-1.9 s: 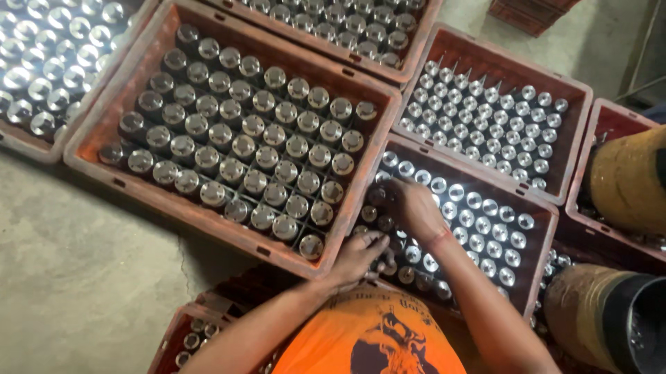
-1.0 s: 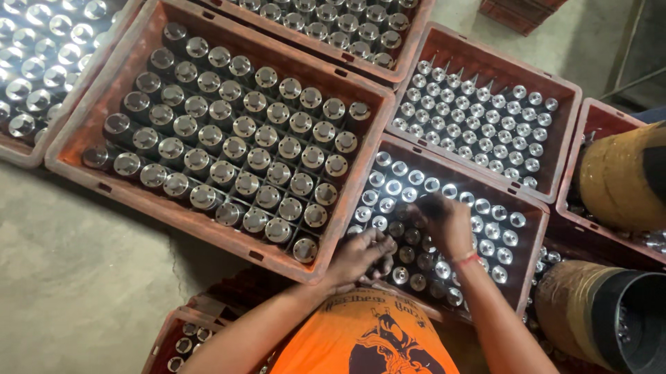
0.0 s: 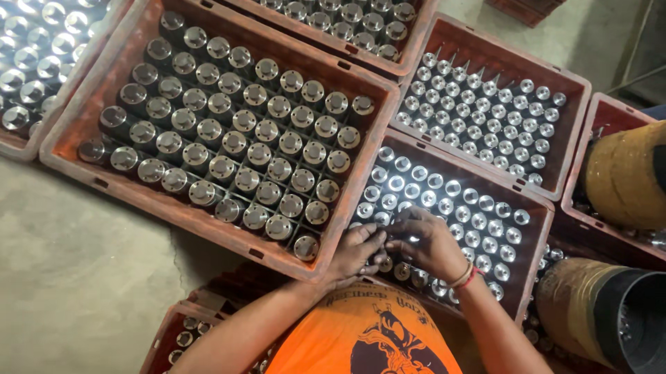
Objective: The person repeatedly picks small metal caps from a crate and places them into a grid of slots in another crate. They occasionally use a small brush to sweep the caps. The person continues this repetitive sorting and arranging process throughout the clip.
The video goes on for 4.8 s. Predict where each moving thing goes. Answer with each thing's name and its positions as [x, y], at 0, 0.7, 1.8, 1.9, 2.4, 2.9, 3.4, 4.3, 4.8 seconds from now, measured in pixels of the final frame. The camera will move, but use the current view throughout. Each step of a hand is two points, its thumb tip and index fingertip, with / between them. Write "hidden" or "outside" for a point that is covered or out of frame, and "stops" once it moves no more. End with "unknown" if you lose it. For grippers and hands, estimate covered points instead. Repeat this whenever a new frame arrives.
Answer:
handful of small metal caps: [375, 258] [380, 259] [372, 266] [369, 277] [368, 272] [365, 276] [366, 278] [380, 281] [375, 271]
left hand: [384, 235]/[391, 233] [385, 240]/[398, 239] [383, 249]/[379, 233] [377, 261]/[380, 260] [374, 263]/[376, 260] [374, 257]/[375, 230] [367, 269]/[373, 266] [386, 266]/[385, 274] [374, 259]/[378, 245]
right hand: [391, 246]/[389, 230] [399, 232]/[397, 222] [389, 236]/[380, 221] [379, 216]/[372, 203] [367, 211]/[371, 202] [380, 258]/[378, 247] [386, 222]/[380, 214] [409, 221]/[404, 212] [400, 215]/[405, 207]

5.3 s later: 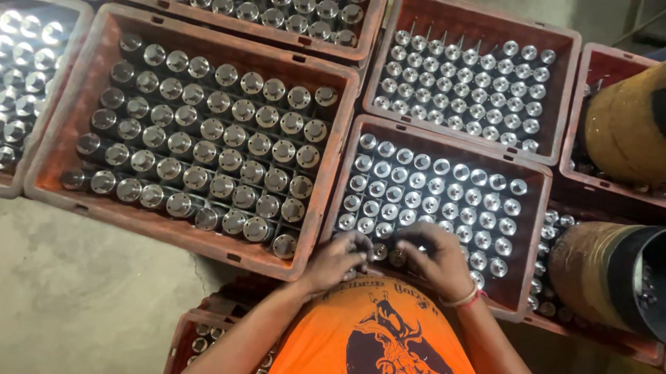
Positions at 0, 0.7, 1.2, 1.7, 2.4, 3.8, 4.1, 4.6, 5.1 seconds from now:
handful of small metal caps: [358, 262] [352, 276] [346, 269] hidden hidden hidden hidden [374, 269] [376, 266]
left hand: [364, 253]/[369, 247] [356, 266]/[360, 262] [349, 260]/[354, 261] [339, 268]/[347, 270] [351, 267]/[353, 271] [351, 287]/[358, 280] [343, 273]/[349, 273] [379, 250]/[389, 229] [371, 260]/[377, 266]
right hand: [399, 245]/[397, 236] [405, 218]/[401, 209] [400, 225]/[391, 212] [352, 254]/[349, 237] [353, 234]/[346, 224] [375, 231]/[368, 223] [374, 230]/[367, 220] [378, 273]/[378, 242] [420, 201]/[420, 195]

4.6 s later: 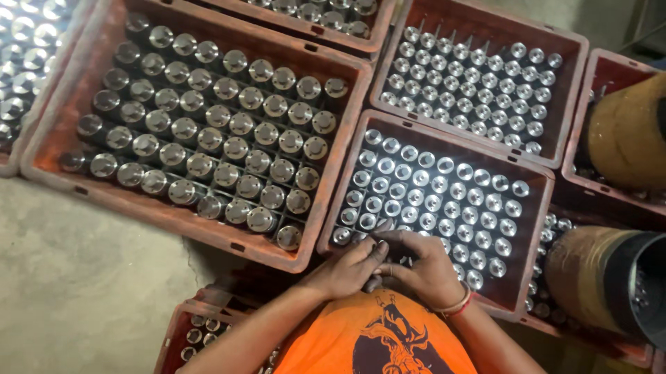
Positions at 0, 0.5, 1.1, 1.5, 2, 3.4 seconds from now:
handful of small metal caps: [374, 265] [375, 262] [372, 258] [373, 256] [381, 245] [376, 258]
left hand: [379, 247]/[390, 226] [371, 256]/[376, 263] [381, 252]/[372, 257] [386, 249]/[375, 259] [393, 238]/[394, 246] [383, 229]/[387, 223]
right hand: [378, 269]/[379, 239] [421, 199]/[422, 193] [411, 202]/[412, 196] [422, 205]/[415, 194] [400, 246]/[392, 226] [381, 253]/[385, 218]

